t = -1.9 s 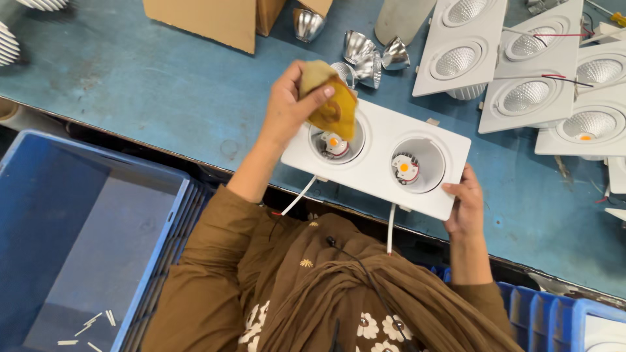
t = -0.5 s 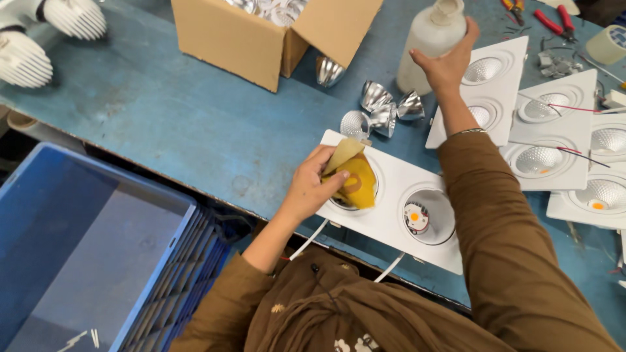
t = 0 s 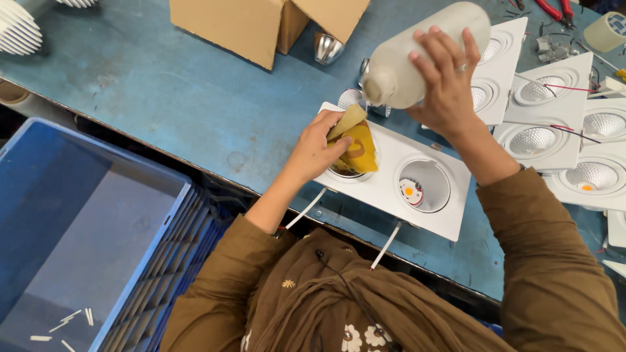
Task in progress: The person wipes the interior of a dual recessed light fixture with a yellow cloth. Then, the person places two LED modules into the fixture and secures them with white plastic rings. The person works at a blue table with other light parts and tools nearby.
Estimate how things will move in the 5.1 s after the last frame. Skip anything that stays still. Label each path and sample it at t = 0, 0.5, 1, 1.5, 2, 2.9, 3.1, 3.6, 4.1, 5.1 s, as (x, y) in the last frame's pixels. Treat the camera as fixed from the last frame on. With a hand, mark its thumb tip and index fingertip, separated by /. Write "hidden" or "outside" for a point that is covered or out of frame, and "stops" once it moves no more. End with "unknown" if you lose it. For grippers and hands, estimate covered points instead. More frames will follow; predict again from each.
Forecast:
yellow cloth: (354, 142) (354, 147) (356, 146) (356, 149) (360, 145) (318, 117) (316, 117) (329, 131) (333, 137) (343, 150)
white dual recessed light fixture: (389, 171) (389, 177) (390, 176) (391, 182) (396, 178) (396, 173) (399, 175) (404, 177) (401, 178) (399, 176)
translucent plastic bottle: (425, 56) (437, 62) (412, 72) (462, 18) (455, 88) stops
left hand: (347, 139)/(348, 116) (349, 145)/(351, 120) (349, 145)/(352, 118) (348, 145)/(351, 126) (354, 143)/(355, 123) (309, 101)/(304, 94) (362, 152)/(377, 147) (384, 187)/(371, 160) (387, 191)/(361, 165) (348, 158)/(347, 147)
right hand: (400, 94)/(415, 57) (419, 90)/(396, 83) (398, 100)/(441, 36) (443, 24)/outside (440, 52)/(481, 31) (462, 187)/(465, 174) (462, 191)/(467, 176) (464, 192)/(470, 179) (462, 193)/(469, 180) (456, 193)/(465, 183)

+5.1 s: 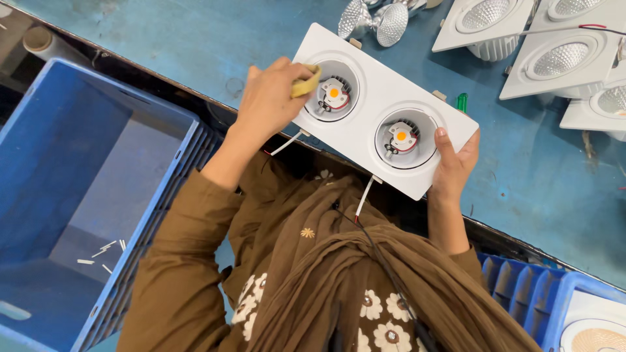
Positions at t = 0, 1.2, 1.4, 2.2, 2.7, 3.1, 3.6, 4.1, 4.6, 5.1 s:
yellow cloth: (305, 83) (326, 103) (320, 117) (280, 81) (282, 79) (279, 84) (289, 86) (287, 82) (274, 71) (282, 76)
left hand: (310, 92)/(310, 80) (327, 112)/(346, 91) (310, 116)/(332, 99) (338, 110)/(332, 89) (335, 107)/(327, 101) (332, 112)/(320, 112) (353, 139)/(328, 119) (353, 134)/(333, 104) (341, 127)/(310, 101) (346, 129)/(320, 101)

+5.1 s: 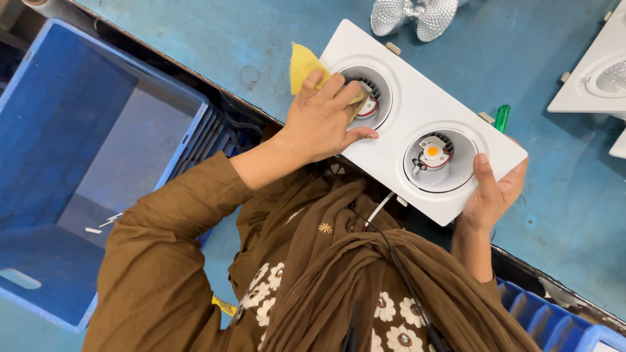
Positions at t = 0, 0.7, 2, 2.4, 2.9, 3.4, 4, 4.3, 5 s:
yellow cloth: (308, 70) (308, 101) (355, 120) (367, 114) (366, 121) (375, 99) (370, 111) (362, 117) (364, 111)
white dual recessed light fixture: (406, 123) (402, 124) (398, 115) (402, 114) (398, 115) stops
left hand: (375, 135)/(348, 101) (299, 72)/(324, 81) (421, 173)/(429, 154) (431, 203)/(418, 140) (440, 206)/(421, 146) (411, 179)/(406, 149) (432, 185)/(422, 138) (432, 178)/(413, 140) (398, 154)/(398, 148)
right hand: (482, 154)/(500, 140) (480, 153)/(499, 138) (467, 148)/(489, 131) (468, 147)/(489, 131) (465, 146)/(486, 132) stops

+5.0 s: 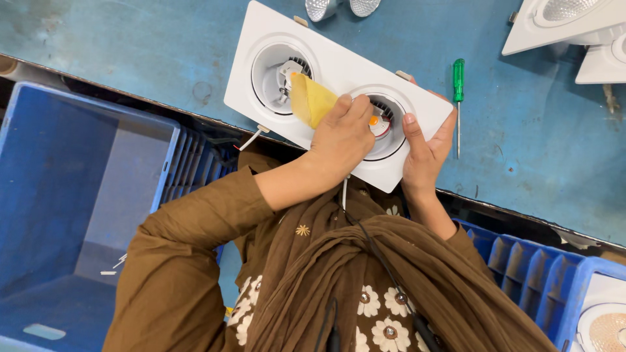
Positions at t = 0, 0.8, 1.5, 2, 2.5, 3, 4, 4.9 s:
yellow cloth: (313, 101) (321, 108) (315, 105) (313, 100) (319, 92) (309, 95) (314, 94) (310, 117)
left hand: (355, 135)/(354, 129) (374, 142)/(374, 137) (374, 142)/(376, 133) (378, 130)/(377, 127) (358, 141)/(357, 140) (362, 133)/(363, 129) (363, 132)/(363, 129) (372, 142)/(373, 136)

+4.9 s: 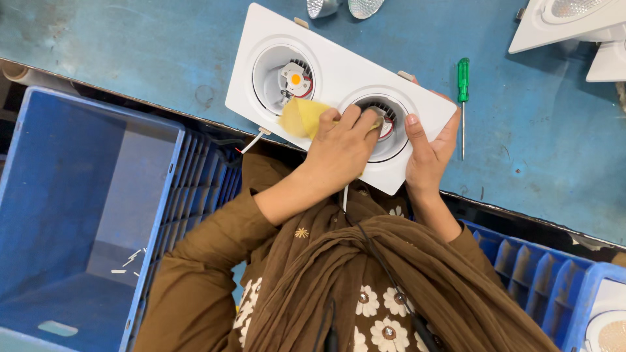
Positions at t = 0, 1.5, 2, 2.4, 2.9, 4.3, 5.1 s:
yellow cloth: (306, 117) (300, 119) (310, 129) (301, 106) (309, 116) (244, 119) outside
silver faceted reflector cup: (322, 7) (322, 7) (322, 7) (322, 7) (322, 7) (322, 7) outside
left hand: (368, 141)/(369, 134) (362, 137)/(360, 130) (374, 145)/(374, 136) (357, 145)/(354, 141) (372, 142)/(371, 136) (230, 124)/(261, 111) (312, 3)/outside

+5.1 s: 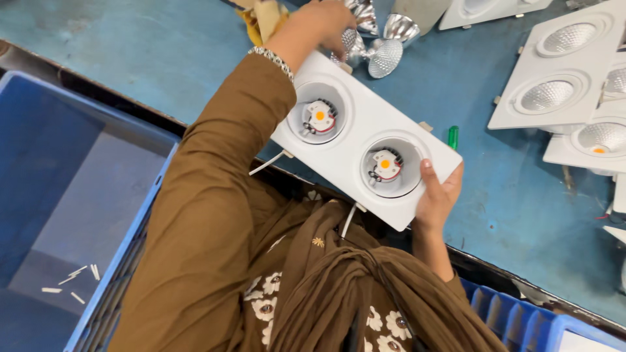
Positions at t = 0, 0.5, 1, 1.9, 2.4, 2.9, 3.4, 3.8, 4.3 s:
silver faceted reflector cup: (351, 46) (346, 54) (402, 64) (407, 163) (406, 166) (405, 164) (403, 165) (403, 166) (398, 164)
left hand: (341, 56)/(356, 23) (352, 64)/(349, 46) (395, 90)/(396, 51) (401, 196)/(411, 170) (401, 194)/(407, 176) (391, 188)/(409, 161) (387, 187)/(407, 164) (384, 184)/(401, 168) (400, 163)/(415, 131)
right hand: (427, 161)/(439, 148) (427, 160)/(440, 146) (436, 154)/(444, 141) (447, 154)/(447, 142) (445, 155)/(446, 143) (443, 154)/(444, 143) (431, 156)/(443, 144) (432, 158)/(444, 146) (424, 163)/(451, 139)

